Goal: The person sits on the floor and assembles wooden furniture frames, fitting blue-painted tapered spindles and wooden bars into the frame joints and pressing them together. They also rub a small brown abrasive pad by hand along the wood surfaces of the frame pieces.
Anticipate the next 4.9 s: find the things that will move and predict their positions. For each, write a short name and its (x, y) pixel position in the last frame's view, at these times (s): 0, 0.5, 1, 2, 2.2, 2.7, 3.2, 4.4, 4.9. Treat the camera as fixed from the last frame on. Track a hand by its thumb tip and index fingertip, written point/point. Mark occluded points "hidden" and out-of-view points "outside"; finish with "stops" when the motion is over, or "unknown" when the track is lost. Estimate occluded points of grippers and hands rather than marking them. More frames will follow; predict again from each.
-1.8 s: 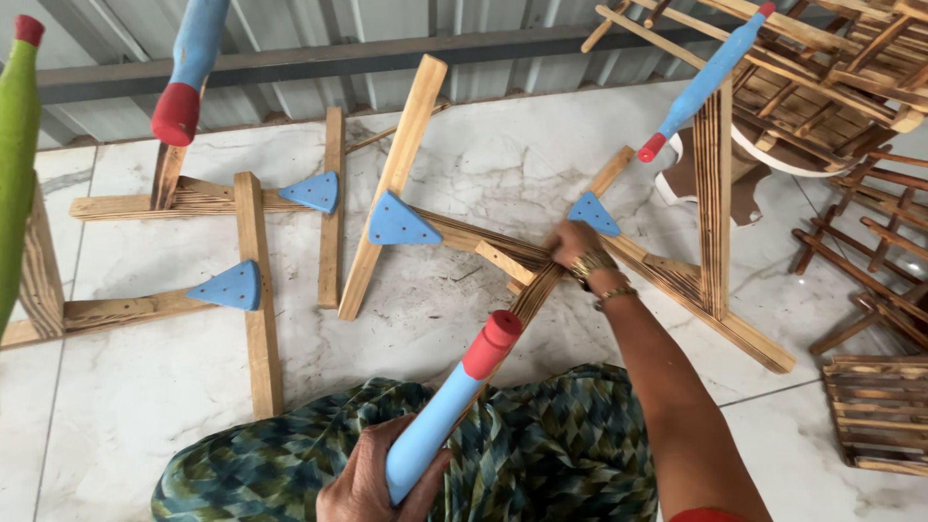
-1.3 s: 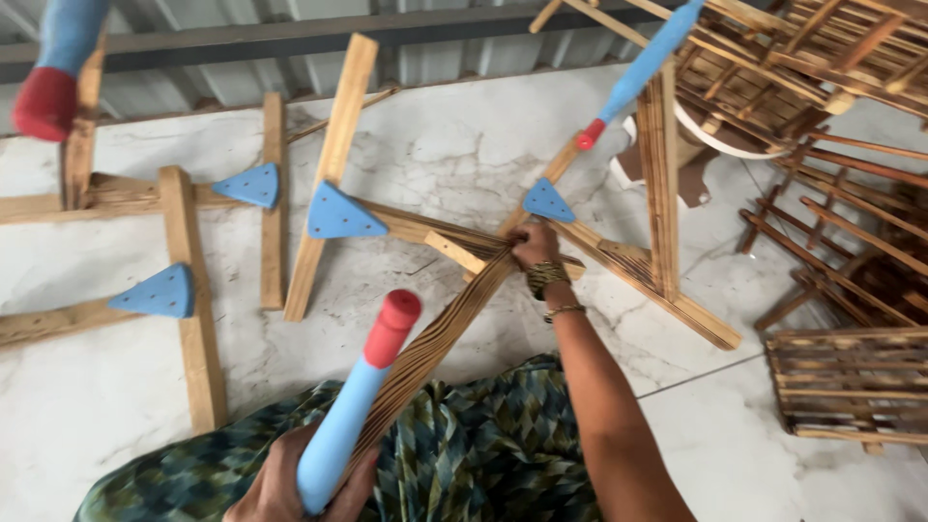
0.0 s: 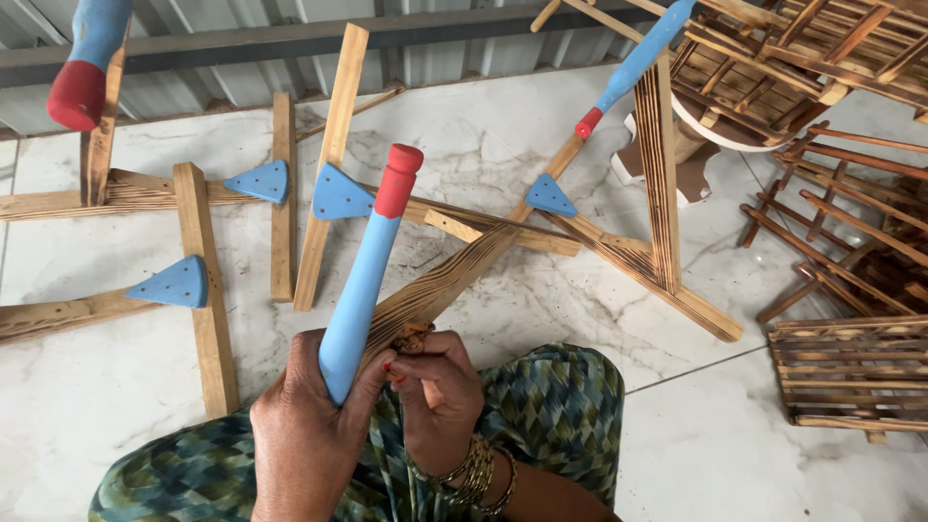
wooden walker frame with blue handle: (486, 244) (475, 252) (492, 245) (481, 242) (481, 241) (445, 243) (460, 247) (485, 258) (487, 242)
small brown abrasive pad: (410, 339) (505, 235) (393, 377) (414, 385) (400, 412) (468, 265) (523, 224) (441, 207) (498, 155)
left hand: (388, 358)/(338, 342) (412, 426)/(373, 390) (407, 434)/(372, 395) (393, 422)/(361, 358) (359, 409)/(364, 359) (383, 405)/(379, 369) (421, 424)/(380, 387) (411, 449)/(372, 400) (232, 356)/(208, 314)
right hand: (406, 373)/(400, 364) (507, 239)/(502, 232) (400, 384)/(388, 370) (444, 372)/(423, 348) (427, 389)/(406, 376) (464, 275)/(453, 227) (562, 183)/(530, 220) (432, 237)/(435, 201) (477, 166)/(495, 150)

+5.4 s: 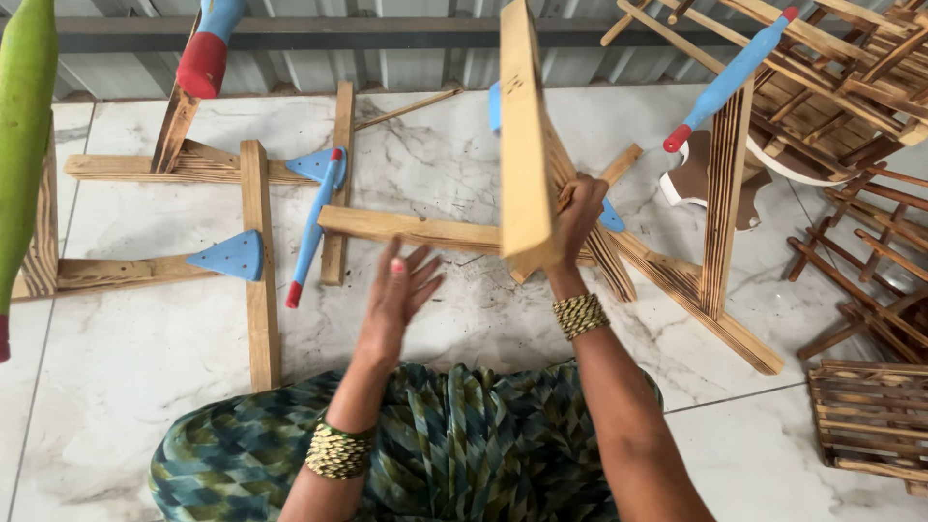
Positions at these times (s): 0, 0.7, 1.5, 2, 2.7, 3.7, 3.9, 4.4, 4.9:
wooden walker frame with blue handle: (529, 218) (505, 251) (480, 246) (480, 246) (471, 255) (478, 228) (473, 244) (475, 238) (465, 242)
small brown abrasive pad: (567, 196) hidden hidden (459, 376) hidden hidden (461, 151) hidden hidden
left hand: (393, 266)/(395, 240) (464, 257)/(485, 239) (443, 273)/(471, 256) (431, 290)/(463, 279) (424, 293)/(485, 281) (367, 299)/(465, 263) (422, 294)/(457, 258) (437, 308)/(443, 267) (436, 301)/(441, 262)
right hand: (540, 186)/(565, 190) (533, 155)/(517, 165) (494, 167)/(480, 157) (465, 407)/(440, 395) (469, 186)/(460, 191) (450, 319)/(435, 309) (477, 150)/(463, 147) (470, 364)/(454, 363) (497, 181)/(487, 182)

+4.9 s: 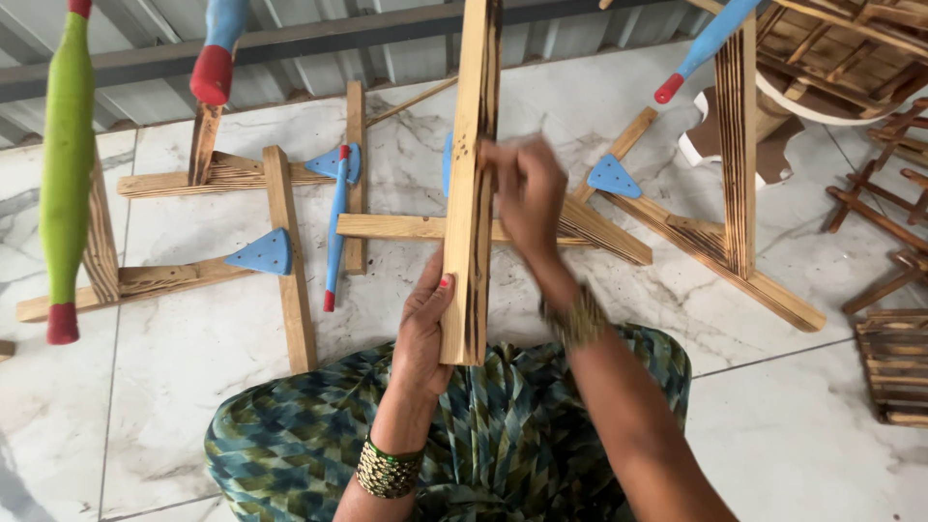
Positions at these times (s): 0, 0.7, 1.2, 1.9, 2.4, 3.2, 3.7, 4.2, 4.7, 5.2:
small brown abrasive pad: hidden (459, 183) (520, 323) (545, 249) (492, 236) (573, 220) (542, 232) (485, 228) (598, 244) (494, 265)
left hand: (449, 276)/(452, 240) (450, 265)/(450, 231) (444, 294)/(456, 257) (474, 284)/(459, 267) (477, 288)/(461, 268) (476, 288)/(459, 275) (471, 290)/(455, 271) (467, 292)/(454, 271) (470, 292)/(455, 273) (463, 274)/(463, 261)
right hand: (499, 155)/(489, 158) (477, 180)/(469, 186) (544, 303)/(533, 291) (550, 225)/(550, 222) (513, 245)/(503, 238) (579, 239)/(585, 236) (553, 241)/(547, 218) (495, 231)/(491, 216) (609, 238)/(606, 228) (480, 253)/(480, 232)

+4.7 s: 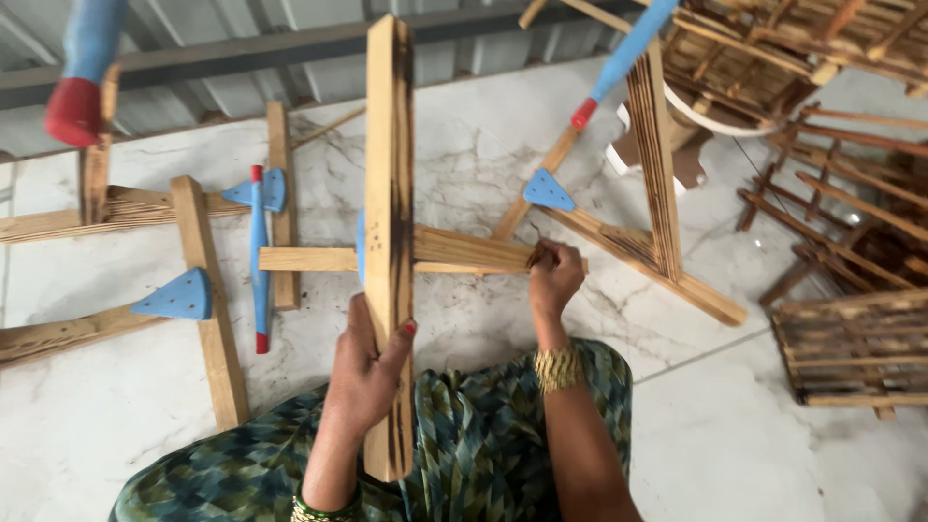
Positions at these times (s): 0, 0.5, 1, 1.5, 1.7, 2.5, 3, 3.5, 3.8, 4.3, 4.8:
small brown abrasive pad: (538, 257) (429, 296) (414, 172) (407, 219) (404, 38) (412, 286) (427, 26) (437, 438) (411, 232) (453, 240) (480, 261)
left hand: (407, 324)/(391, 305) (397, 308)/(398, 292) (390, 301)/(403, 297) (393, 302)/(408, 293) (394, 299)/(409, 288) (395, 296)/(410, 285) (397, 298)/(411, 292) (388, 293)/(405, 283) (389, 292)/(405, 279) (383, 293)/(401, 295) (382, 300)/(403, 301)
right hand: (549, 250)/(544, 240) (415, 283)/(411, 264) (413, 171)/(408, 151) (411, 216)/(400, 204) (395, 37)/(386, 22) (430, 267)/(410, 266) (427, 8)/(430, 8) (424, 416)/(427, 408) (401, 212)/(398, 205) (463, 234)/(454, 233) (469, 258)/(473, 239)

